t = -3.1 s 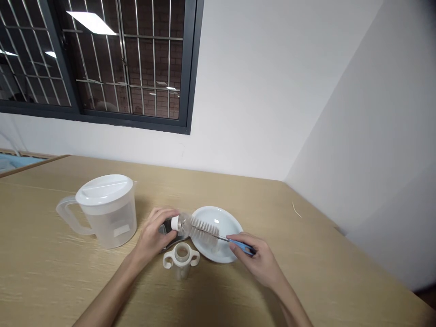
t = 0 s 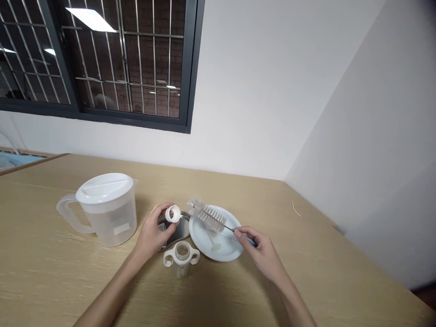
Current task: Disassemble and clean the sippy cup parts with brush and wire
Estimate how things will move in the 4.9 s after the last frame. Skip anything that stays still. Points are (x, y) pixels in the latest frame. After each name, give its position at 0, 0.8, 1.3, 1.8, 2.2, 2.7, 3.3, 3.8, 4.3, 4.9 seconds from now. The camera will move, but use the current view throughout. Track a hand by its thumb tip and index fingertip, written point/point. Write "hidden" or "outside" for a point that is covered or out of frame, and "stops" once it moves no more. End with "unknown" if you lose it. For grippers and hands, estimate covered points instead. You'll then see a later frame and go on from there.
bottle brush with blue handle: (223, 224) (220, 228) (220, 226) (218, 228) (217, 231) (217, 230) (230, 216) (237, 212) (245, 208) (250, 208)
white screw collar ring: (173, 213) (178, 217) (182, 219) (178, 216) (178, 218) (180, 220) (175, 226) (174, 230) stops
left hand: (174, 220)/(174, 206) (181, 225)/(177, 209) (182, 229)/(176, 206) (181, 226)/(177, 210) (184, 227)/(179, 212) (185, 231)/(182, 215) (176, 230)/(179, 219) (175, 234)/(178, 226) (183, 216)/(184, 217) (223, 233)/(215, 221)
right hand: (236, 231)/(233, 234) (233, 235)/(229, 236) (232, 233)/(229, 234) (231, 236)/(227, 235) (230, 239)/(225, 238) (231, 238)/(226, 236) (242, 228)/(238, 226) (247, 223)/(244, 222) (254, 219)/(251, 219) (259, 218)/(254, 217)

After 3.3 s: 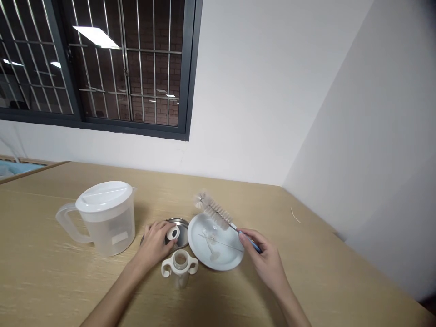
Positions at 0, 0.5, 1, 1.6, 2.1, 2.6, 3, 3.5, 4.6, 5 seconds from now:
bottle brush with blue handle: (228, 223) (235, 219) (243, 215) (248, 215) (250, 215) (249, 215) (232, 220) (216, 233) stops
clear silicone spout: (212, 239) (212, 239) (212, 239) hidden hidden (208, 214) (182, 221) (178, 222) stops
left hand: (174, 238)/(178, 226) (173, 242)/(177, 234) (182, 223)/(183, 224) (222, 241)/(214, 228) (218, 231)/(214, 224) (212, 222)/(209, 210) (184, 227)/(178, 211) (180, 230)/(175, 213) (179, 230)/(173, 216) (177, 230)/(174, 218)
right hand: (240, 235)/(236, 233) (245, 230)/(242, 230) (252, 226)/(249, 225) (257, 225)/(252, 224) (259, 225)/(253, 223) (258, 225)/(252, 224) (246, 232)/(240, 230) (231, 243)/(226, 239) stops

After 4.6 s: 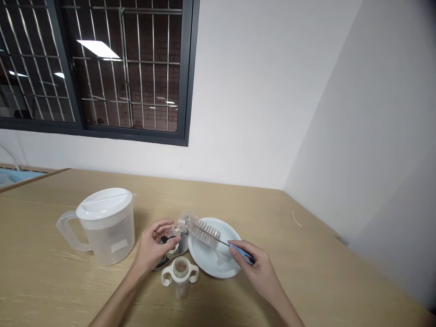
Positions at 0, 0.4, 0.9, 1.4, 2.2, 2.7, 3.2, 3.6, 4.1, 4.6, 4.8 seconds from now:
clear silicone spout: (177, 229) (177, 230) (175, 232) (174, 230) (170, 236) (173, 236) (178, 230) stops
left hand: (179, 236)/(173, 223) (177, 237)/(174, 225) (175, 236)/(176, 225) (175, 234)/(173, 223) (168, 241)/(177, 228) (173, 240)/(178, 228) (175, 235)/(174, 226) stops

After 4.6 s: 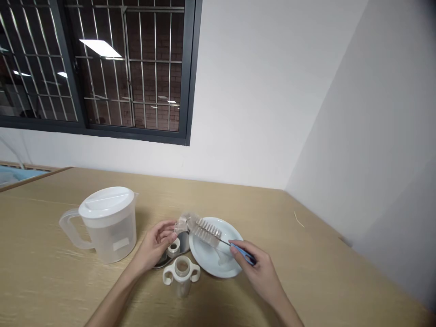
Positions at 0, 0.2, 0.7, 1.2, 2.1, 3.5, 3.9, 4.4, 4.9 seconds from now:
bottle brush with blue handle: (218, 239) (222, 233) (219, 236) (219, 239) (220, 236) (222, 235) (220, 235) (226, 231) (225, 230)
clear silicone spout: (180, 226) (178, 227) (176, 224) (175, 223) (177, 228) (180, 228) (180, 229) (168, 226) (165, 230)
left hand: (176, 233)/(176, 222) (176, 233)/(175, 223) (173, 227)/(172, 226) (173, 227)/(173, 221) (176, 230)/(177, 224) (178, 235)/(172, 221) (178, 234)/(171, 221) (169, 228)/(163, 219) (168, 229)/(163, 224)

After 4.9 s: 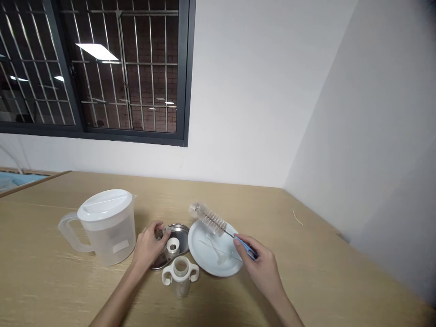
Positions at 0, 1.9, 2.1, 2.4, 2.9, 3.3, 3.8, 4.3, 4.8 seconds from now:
bottle brush with blue handle: (223, 230) (240, 224) (246, 219) (256, 220) (248, 219) (251, 237) (247, 259) stops
thin wire straw brush: (225, 253) (225, 253) (225, 253) (225, 253) (225, 253) (225, 253) (225, 253) (224, 251) (252, 234)
left hand: (167, 230)/(162, 225) (161, 223)/(160, 233) (162, 224)/(159, 239) (163, 225)/(160, 239) (169, 230)/(164, 242) (171, 233)/(166, 246) (167, 229)/(166, 233) (166, 229)/(167, 227) (183, 225)/(183, 233)
right hand: (235, 242)/(233, 238) (248, 233)/(248, 234) (253, 230)/(250, 238) (248, 231)/(256, 246) (252, 231)/(249, 239) (257, 244)/(256, 252) (253, 247)/(255, 263) (240, 256)/(252, 272) (260, 229)/(259, 243)

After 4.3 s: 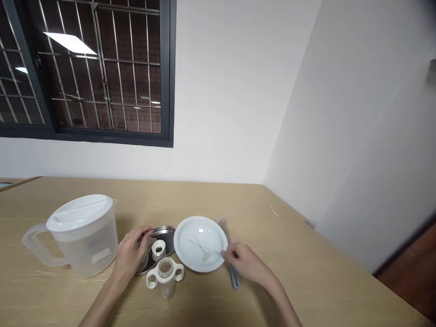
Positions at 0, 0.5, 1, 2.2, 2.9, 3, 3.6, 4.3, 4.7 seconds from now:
clear straw with round base: (202, 249) (202, 249) (205, 251) (147, 226) (151, 231) (151, 231) (153, 233) stops
thin wire straw brush: (208, 248) (232, 230) (241, 221) (214, 211) (177, 217) (177, 217) (171, 219) (159, 224) (163, 222)
left hand: (150, 233)/(152, 230) (168, 227)/(167, 235) (199, 253)/(209, 252) (150, 223)/(147, 224) (150, 231)/(149, 230) (150, 231)/(149, 231) (152, 233)/(151, 233) (154, 237)/(154, 237) (154, 237)/(153, 237)
right hand: (222, 251)/(233, 264) (239, 224)/(239, 237) (247, 221)/(244, 233) (225, 209)/(223, 219) (189, 206)/(197, 218) (189, 206)/(196, 218) (182, 206)/(189, 218) (161, 214)/(164, 224) (156, 224)/(157, 232)

